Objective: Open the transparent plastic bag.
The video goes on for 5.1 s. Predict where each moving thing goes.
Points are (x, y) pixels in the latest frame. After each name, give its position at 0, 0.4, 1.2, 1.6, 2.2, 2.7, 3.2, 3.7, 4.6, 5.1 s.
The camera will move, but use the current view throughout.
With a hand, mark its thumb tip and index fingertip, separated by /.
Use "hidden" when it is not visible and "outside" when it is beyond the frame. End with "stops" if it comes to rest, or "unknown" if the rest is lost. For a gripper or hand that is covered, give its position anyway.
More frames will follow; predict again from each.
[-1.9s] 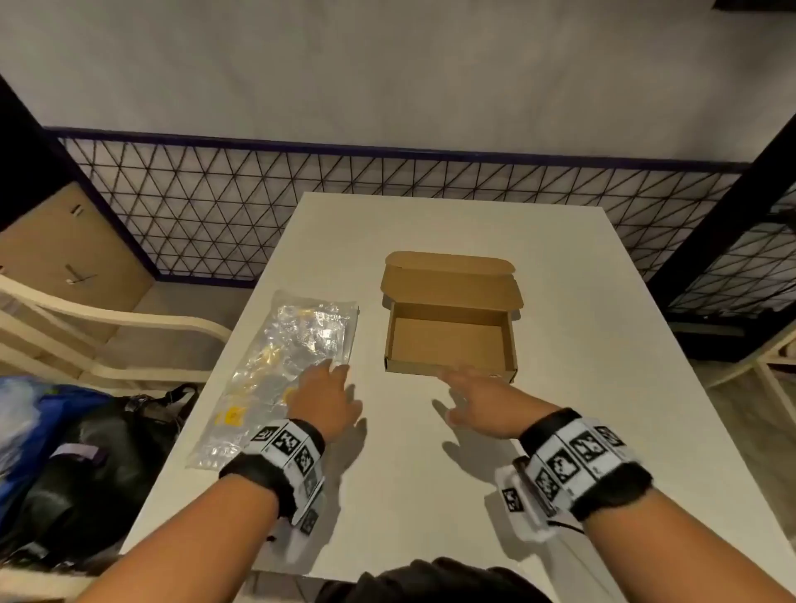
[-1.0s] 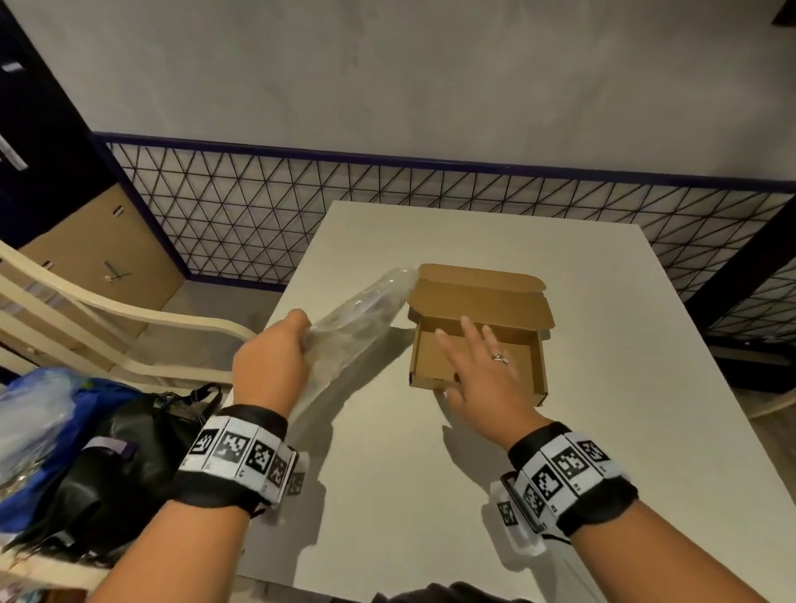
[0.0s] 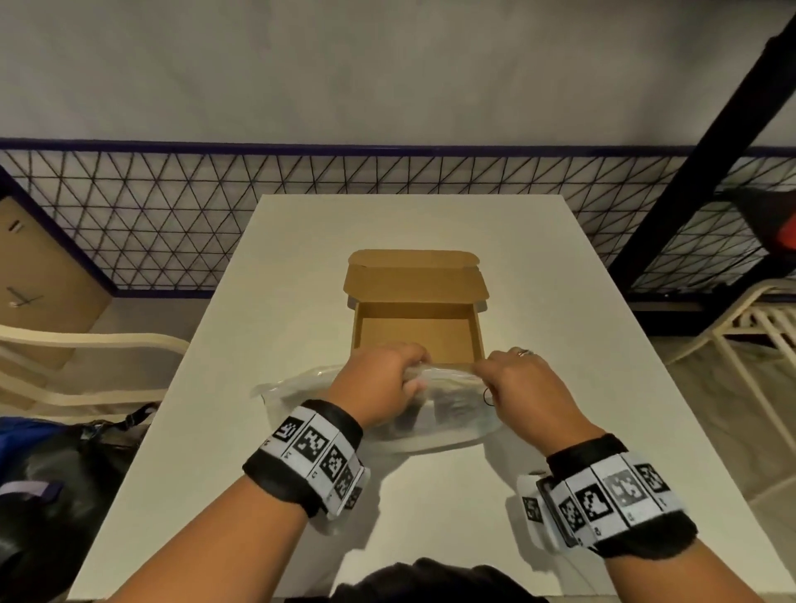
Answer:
large transparent plastic bag: (386, 408) (397, 412) (407, 463) (426, 475) (455, 451) (446, 473) (444, 436) (446, 415) stops
left hand: (427, 378)/(435, 357) (430, 361)/(443, 350) (530, 400)/(528, 376) (491, 393)/(504, 395) (310, 372)/(323, 365) (310, 373)/(335, 362) (331, 358)/(326, 376) (351, 379)/(367, 352) (350, 363)/(345, 357) (356, 360)/(357, 356)
right hand: (520, 414)/(487, 403) (521, 368)/(510, 361) (538, 390)/(527, 389) (565, 406)/(543, 403) (631, 385)/(595, 369) (564, 393)/(545, 400) (555, 371)/(534, 339) (540, 375)/(533, 338) (542, 368)/(537, 353) (541, 351)/(536, 370)

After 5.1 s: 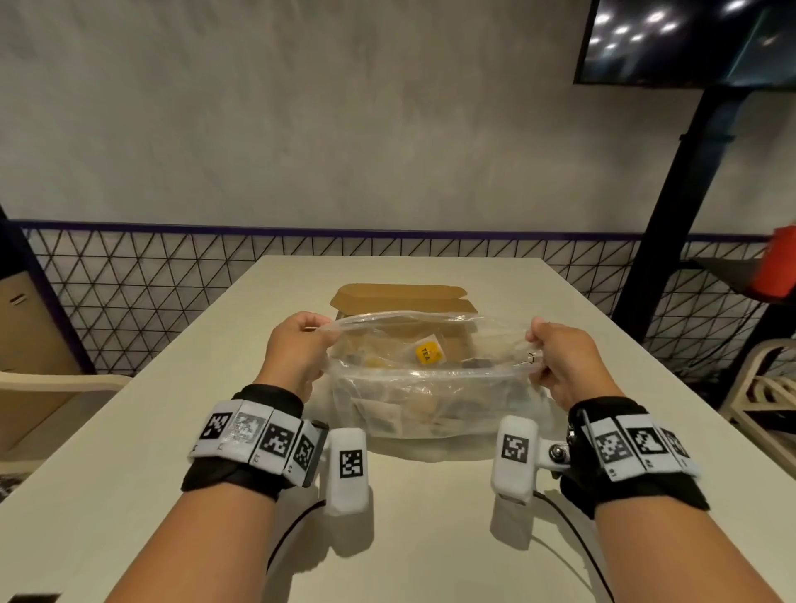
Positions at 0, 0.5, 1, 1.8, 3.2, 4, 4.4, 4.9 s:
left hand: (335, 331)/(336, 324) (357, 319)/(357, 337) (346, 311)/(358, 332) (340, 337)/(324, 356) (354, 336)/(359, 361) (312, 363)/(334, 331) (386, 402)/(380, 345) (317, 377)/(346, 316)
right hand: (534, 326)/(530, 339) (540, 323)/(534, 336) (518, 325)/(526, 344) (524, 336)/(539, 351) (527, 349)/(528, 349) (561, 350)/(526, 333) (537, 364)/(500, 331) (538, 332)/(498, 300)

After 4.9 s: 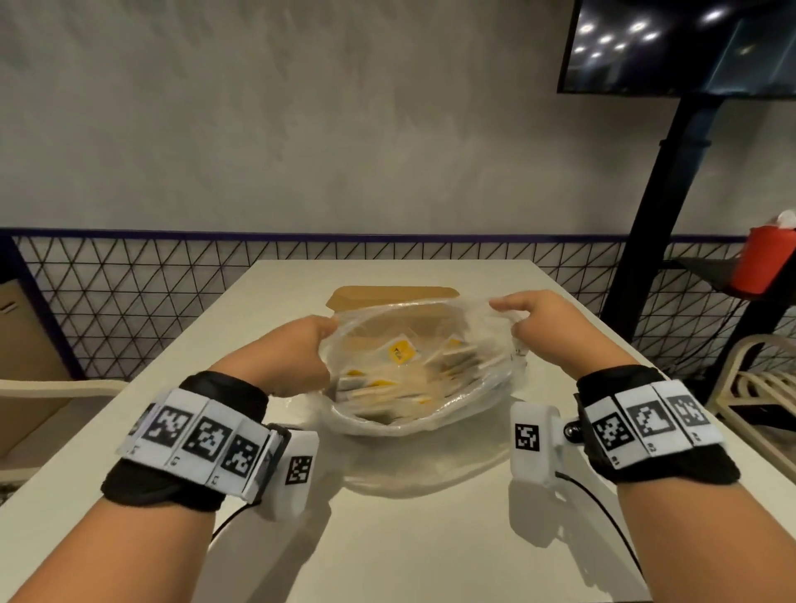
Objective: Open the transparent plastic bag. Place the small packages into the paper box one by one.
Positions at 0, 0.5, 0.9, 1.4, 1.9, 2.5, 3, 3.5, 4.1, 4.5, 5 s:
large transparent plastic bag: (420, 368) (279, 310) (247, 361) (264, 363) (269, 349) stops
open brown cardboard box: (396, 322) (396, 322) (396, 322) (397, 339) (409, 366) (409, 374) stops
small clear packet with yellow label: hidden hidden hidden hidden hidden (344, 342) (412, 300) (422, 329) (431, 327) (452, 346) (446, 344)
left hand: (317, 373)/(344, 315) (223, 350)/(198, 294) (220, 401)/(203, 389) (274, 397)/(275, 363) (287, 400)/(310, 392) (331, 320)/(331, 285) (400, 300)/(400, 239) (421, 325)/(419, 315) (368, 321)/(363, 318) (326, 378)/(326, 380) (317, 399)/(322, 372)
right hand: (527, 327)/(489, 298) (354, 256)/(329, 223) (310, 287)/(271, 270) (409, 368)/(403, 362) (425, 402)/(413, 403) (398, 337)/(385, 315) (424, 292)/(423, 303) (414, 321)/(411, 330) (447, 320)/(436, 321) (470, 327)/(450, 328) (451, 338)/(443, 342)

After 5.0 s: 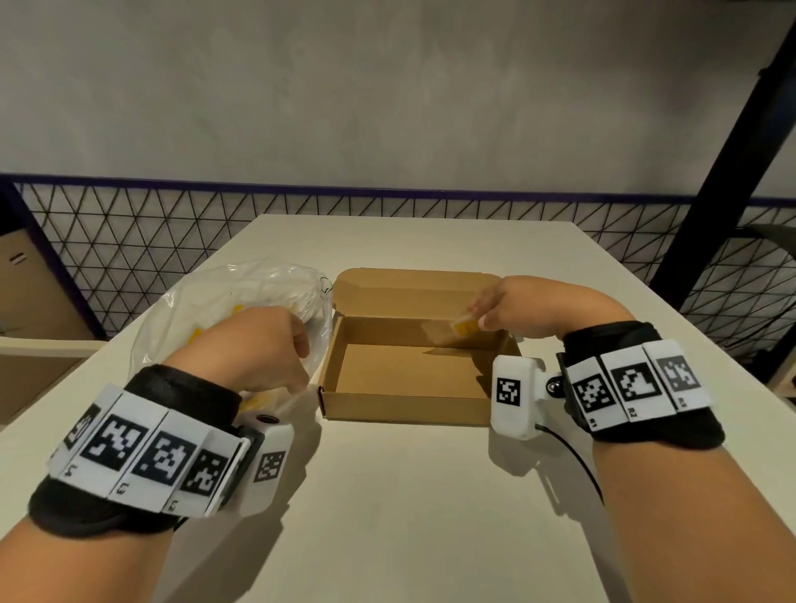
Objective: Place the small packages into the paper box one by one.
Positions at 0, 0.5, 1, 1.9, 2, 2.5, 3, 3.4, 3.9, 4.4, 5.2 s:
small clear packet with yellow label: hidden hidden (307, 306) (434, 290) (436, 287) (445, 301) (445, 294) (448, 283) (451, 272) (449, 274) (445, 284)
left hand: (300, 390)/(310, 354) (276, 351)/(311, 344) (299, 286)/(322, 272) (425, 254)/(431, 241) (416, 276)/(425, 238) (416, 281)/(417, 285) (439, 268)/(438, 275) (435, 256)/(437, 257) (417, 268)/(407, 224) (425, 275)/(424, 234) (431, 276)/(430, 237)
right hand: (477, 319)/(465, 322) (473, 327)/(478, 326) (469, 323)/(480, 325) (447, 254)/(441, 289) (443, 265)/(441, 285) (448, 277)/(441, 282) (445, 264)/(445, 268) (452, 269)/(454, 247) (470, 266)/(458, 255) (462, 262)/(461, 250) (455, 273)/(451, 263)

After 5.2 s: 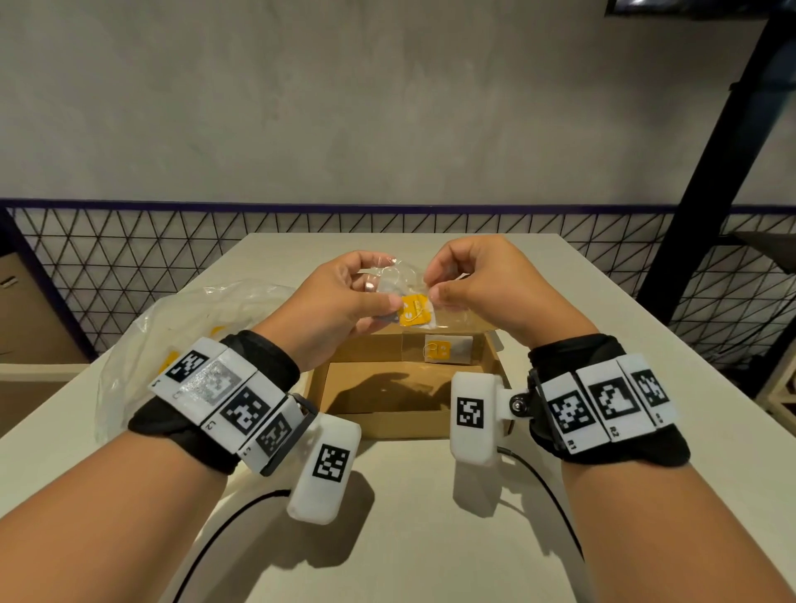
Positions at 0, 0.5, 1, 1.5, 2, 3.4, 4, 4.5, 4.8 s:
small clear packet with yellow label: (405, 305) (403, 311) (363, 347) stops
small clear packet with yellow label: hidden hidden hidden hidden hidden (383, 269) (418, 300) (407, 272) (414, 268)
left hand: (402, 294)/(400, 256) (395, 290)/(395, 276) (354, 311)/(359, 313) (344, 343)/(338, 341) (342, 328)/(338, 322) (369, 238)/(375, 243) (404, 259)/(411, 231) (377, 257)/(375, 211) (398, 267)/(356, 213)
right hand: (426, 291)/(421, 282) (430, 279)/(425, 266) (441, 326)/(437, 336) (439, 345)/(446, 351) (445, 340)/(451, 349) (408, 277)/(404, 242) (427, 253)/(420, 245) (426, 264)/(418, 216) (430, 252)/(432, 242)

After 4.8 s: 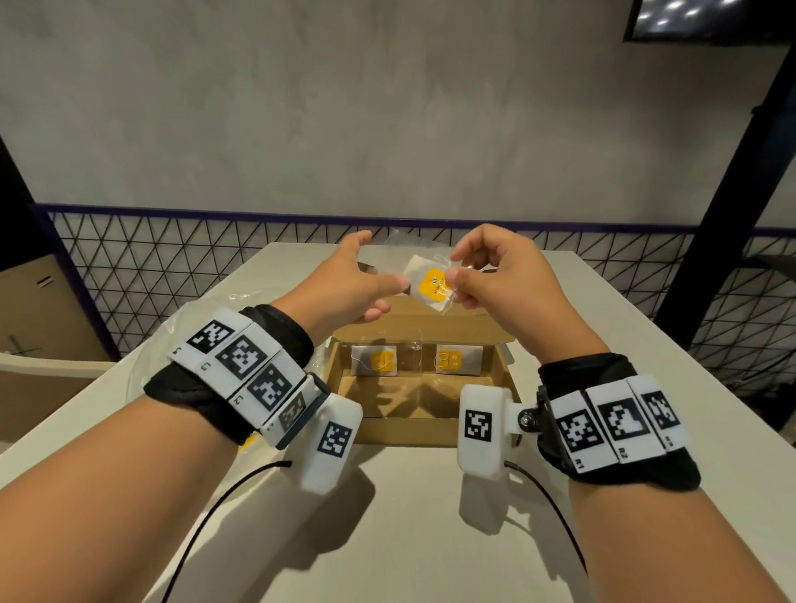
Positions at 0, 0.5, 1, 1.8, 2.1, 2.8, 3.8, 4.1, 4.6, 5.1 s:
small clear packet with yellow label: (428, 281) (426, 303) (423, 298) (418, 326) (415, 333) (438, 357) stops
small clear packet with yellow label: hidden hidden hidden hidden hidden hidden (401, 330) (384, 355) (380, 361) (375, 362)
left hand: (413, 279)/(375, 226) (424, 309)/(429, 301) (388, 242)/(412, 294) (426, 322)/(424, 319) (425, 306)/(426, 307) (281, 343)/(284, 339) (388, 306)/(396, 305) (377, 327)/(389, 338) (373, 349)/(381, 348) (277, 367)/(255, 351)
right hand: (444, 266)/(446, 256) (437, 278)/(427, 242) (458, 277)/(449, 279) (450, 299)/(419, 271) (444, 308)/(432, 308) (467, 357)/(467, 360) (430, 307)/(419, 281) (443, 339)/(437, 324) (442, 360)/(439, 344) (421, 344)/(414, 328)

